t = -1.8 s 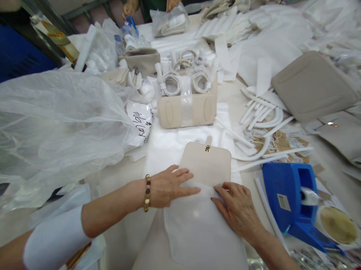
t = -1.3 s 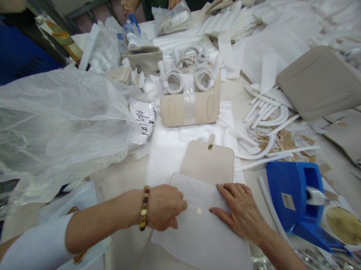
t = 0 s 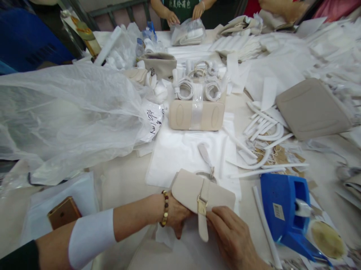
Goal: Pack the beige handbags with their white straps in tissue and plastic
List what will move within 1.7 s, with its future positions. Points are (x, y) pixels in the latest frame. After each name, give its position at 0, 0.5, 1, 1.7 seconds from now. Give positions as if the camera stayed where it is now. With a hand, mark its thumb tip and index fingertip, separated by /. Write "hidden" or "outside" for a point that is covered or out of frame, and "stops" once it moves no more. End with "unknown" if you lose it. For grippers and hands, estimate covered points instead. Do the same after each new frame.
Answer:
beige handbag with gold clasp: (202, 204) (202, 212) (202, 218) (203, 219)
white tissue sheet: (189, 246) (188, 250) (186, 255) (186, 255)
right hand: (215, 219)/(204, 214) (215, 238)/(202, 228) (211, 253)/(200, 243) (234, 238)/(241, 218)

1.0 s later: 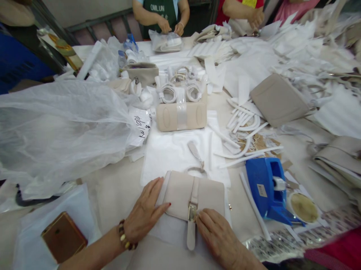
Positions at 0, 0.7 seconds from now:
left hand: (167, 203)/(167, 184) (178, 202)/(178, 191)
right hand: (203, 233)/(195, 228) (224, 219)/(229, 201)

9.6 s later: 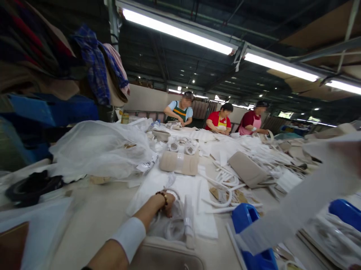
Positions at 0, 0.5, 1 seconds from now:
left hand: (171, 211)/(167, 207) (171, 213)/(167, 208) (164, 218)/(166, 207)

